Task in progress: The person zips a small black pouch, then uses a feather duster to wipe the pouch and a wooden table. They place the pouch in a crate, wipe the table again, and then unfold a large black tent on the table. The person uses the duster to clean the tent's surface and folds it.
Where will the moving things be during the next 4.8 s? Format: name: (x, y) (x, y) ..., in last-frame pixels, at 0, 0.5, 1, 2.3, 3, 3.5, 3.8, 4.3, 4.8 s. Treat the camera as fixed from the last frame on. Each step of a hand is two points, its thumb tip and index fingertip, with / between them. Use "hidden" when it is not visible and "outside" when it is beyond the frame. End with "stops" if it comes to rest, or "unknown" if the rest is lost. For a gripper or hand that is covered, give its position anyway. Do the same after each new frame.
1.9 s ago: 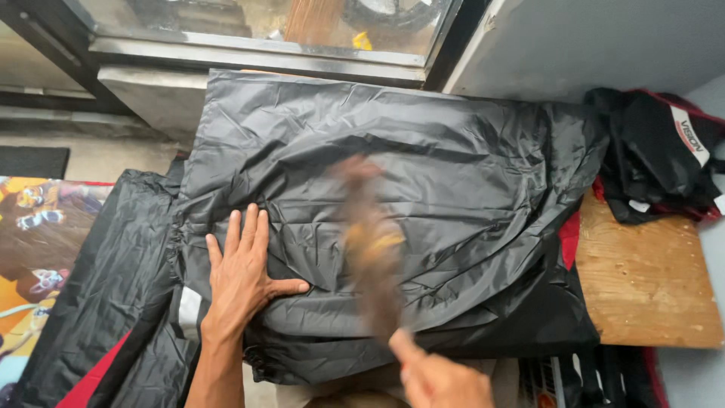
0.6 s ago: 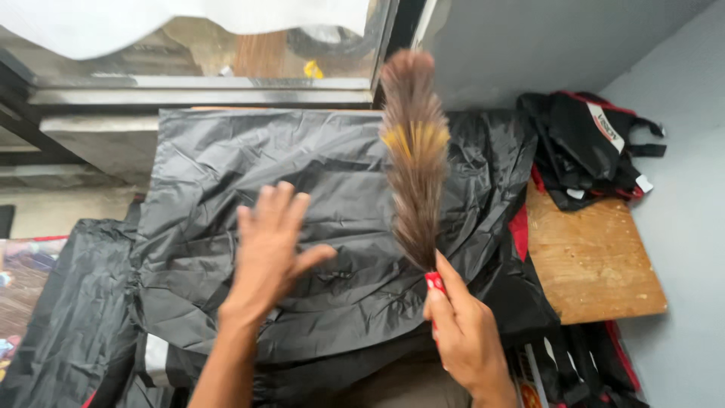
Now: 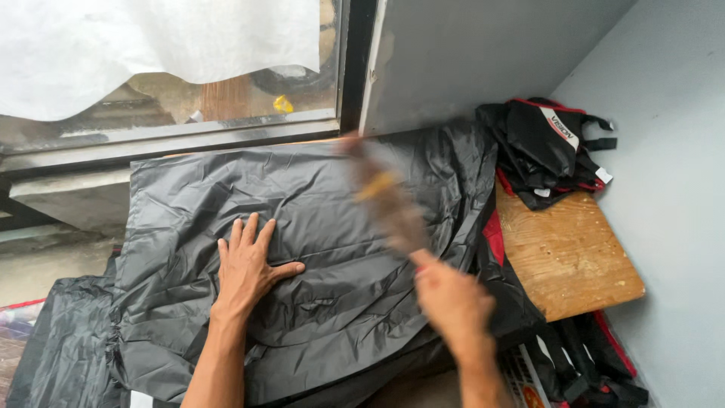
brown feather duster with red handle: (389, 204) (419, 198) (367, 199) (196, 263) (184, 191) (342, 226) (399, 213) (420, 207) (372, 240)
large black tent fabric with red patches: (317, 266) (317, 262) (314, 253) (327, 250) (334, 254) (315, 260) stops
left hand: (303, 274)/(272, 229) (303, 274)/(273, 228) (352, 300)/(337, 265) (357, 309)/(345, 274) (351, 310)/(343, 270) (358, 310)/(341, 271) (359, 309)/(344, 267) (360, 310)/(347, 268) (341, 314)/(331, 273)
right hand: (426, 281)/(415, 262) (447, 273)/(435, 255) (397, 282)/(395, 262) (295, 284)/(279, 276) (254, 248)/(248, 251) (403, 284)/(394, 270) (447, 287)/(441, 264) (451, 282)/(446, 263) (430, 322)/(421, 296)

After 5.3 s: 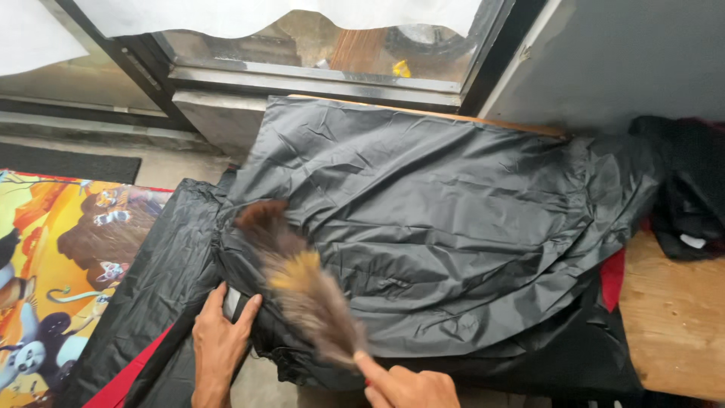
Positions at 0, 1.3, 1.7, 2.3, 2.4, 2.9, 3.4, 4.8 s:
brown feather duster with red handle: (308, 295) (525, 270) outside (557, 177) (546, 180) (588, 117) (498, 200) (644, 225)
large black tent fabric with red patches: (425, 244) (384, 241) (388, 237) (401, 238) (404, 237) (410, 234) (402, 239) (391, 245)
left hand: (257, 309)/(229, 290) (249, 293)/(230, 280) (235, 296)/(237, 273) (221, 267)/(246, 255) (229, 259)/(245, 244) (236, 221)/(235, 227) (239, 213)/(219, 198) (371, 256)/(341, 185)
right hand: (378, 395)/(368, 359) (512, 394)/(522, 361) (602, 334)/(611, 353) (608, 279)/(615, 281) (610, 286)/(607, 246) (612, 231)/(637, 235) (564, 280)/(571, 254) (628, 354)/(643, 319)

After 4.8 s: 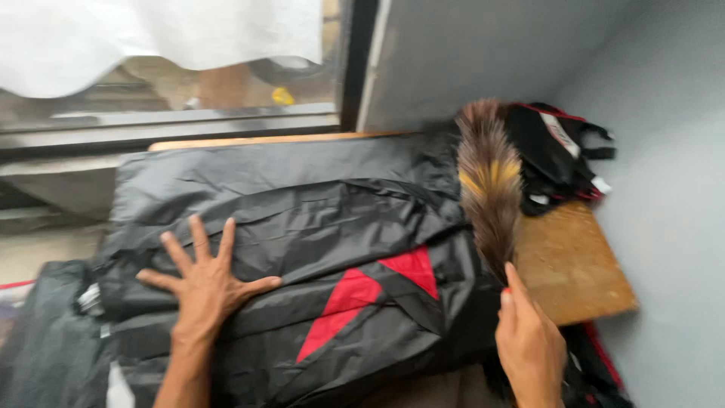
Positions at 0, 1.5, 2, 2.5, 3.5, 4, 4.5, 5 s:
brown feather duster with red handle: (491, 198) (515, 203) (514, 208) (521, 216) stops
large black tent fabric with red patches: (300, 272) (305, 277) (325, 269) (313, 275) (304, 272) (291, 256) (306, 259) (314, 250)
left hand: (281, 289)/(232, 226) (155, 399)/(116, 391) outside outside (136, 272)/(85, 258) (142, 215)/(138, 221) (184, 202)/(175, 138) (194, 190)/(194, 178)
right hand: (508, 306)/(512, 273) (538, 284)/(554, 269) (534, 289)/(564, 268) (480, 323)/(497, 301) (448, 209)/(471, 181) (441, 185)/(475, 156) (438, 173)/(430, 128) (439, 158)/(439, 142)

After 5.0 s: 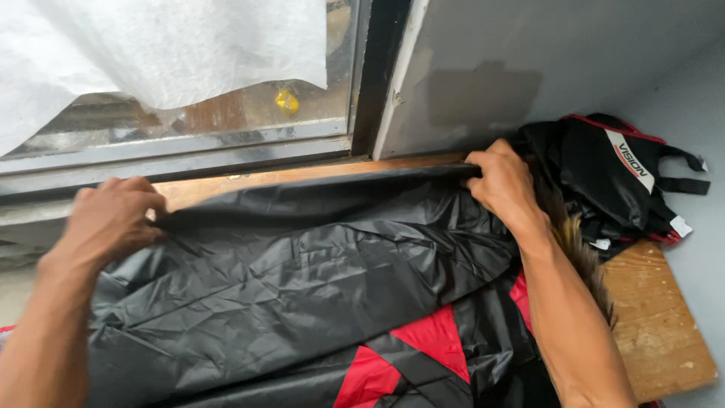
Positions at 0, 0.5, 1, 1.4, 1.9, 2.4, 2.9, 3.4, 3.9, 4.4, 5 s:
brown feather duster with red handle: (580, 252) (580, 252) (580, 252) (580, 252) (580, 252) (580, 252) (554, 258) (551, 283) (247, 406) (340, 376) (325, 398)
large black tent fabric with red patches: (317, 306) (314, 252) (311, 280) (321, 295) (329, 301) (328, 335) (321, 296) (308, 303) stops
left hand: (169, 243)/(169, 225) (100, 153)/(100, 127) outside/(230, 360) (250, 406)/(229, 367) (188, 363)/(166, 361) (188, 344)/(175, 357) (172, 139)/(128, 97) outside outside outside outside/(255, 396)
right hand: (470, 188)/(469, 167) (495, 126)/(497, 99) (448, 343)/(457, 290) (412, 385)/(417, 334) (403, 389)/(407, 338) (454, 370)/(466, 338) (579, 381)/(607, 359) outside outside outside outside

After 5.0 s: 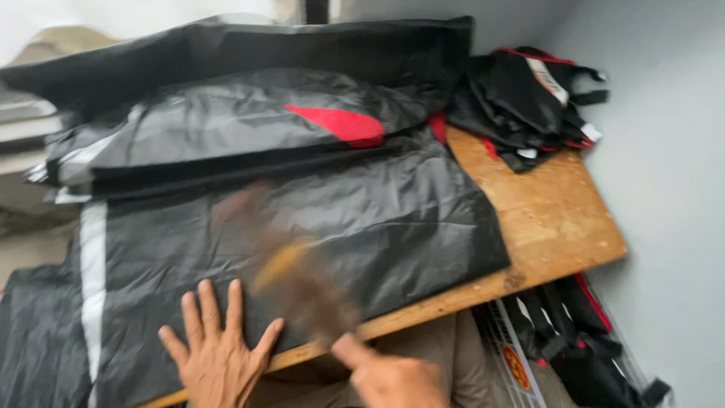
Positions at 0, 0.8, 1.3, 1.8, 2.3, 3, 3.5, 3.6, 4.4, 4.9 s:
brown feather duster with red handle: (294, 278) (409, 237) (371, 222) (495, 182) (500, 196) stops
left hand: (282, 326)/(235, 289) (386, 393)/(386, 313) (396, 370)/(383, 315) (341, 271)/(316, 230) (374, 237)/(371, 207) (139, 258)/(114, 235) (140, 259)/(114, 233) (145, 260)/(116, 233) (421, 296)/(401, 255) (194, 326)/(145, 310)
right hand: (362, 376)/(338, 349) (452, 330)/(451, 296) (447, 290)/(439, 264) (538, 260)/(542, 242) (384, 226)/(382, 200) (377, 232)/(385, 204) (286, 299)/(304, 251) (353, 271)/(370, 227) (445, 244)/(471, 215) (449, 243)/(477, 215)

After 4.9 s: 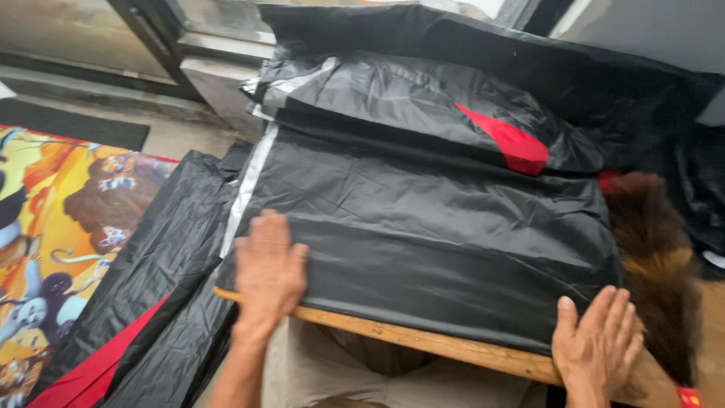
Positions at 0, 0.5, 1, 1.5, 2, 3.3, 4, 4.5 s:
large black tent fabric with red patches: (436, 181) (423, 205) (430, 195) (424, 203) (423, 209) stops
left hand: (305, 255)/(280, 223) (271, 267)/(250, 236) (396, 232)/(399, 195) (391, 227)/(391, 195) (314, 188)/(300, 162) (212, 171)/(223, 165) (370, 244)/(370, 211) (292, 217)/(285, 189)
right hand: (568, 310)/(615, 299) (555, 346)/(608, 333) (386, 234)/(415, 202) (529, 251)/(563, 230) (529, 250)/(567, 234) (458, 318)/(468, 316) (396, 268)/(400, 230) (380, 273)/(386, 236)

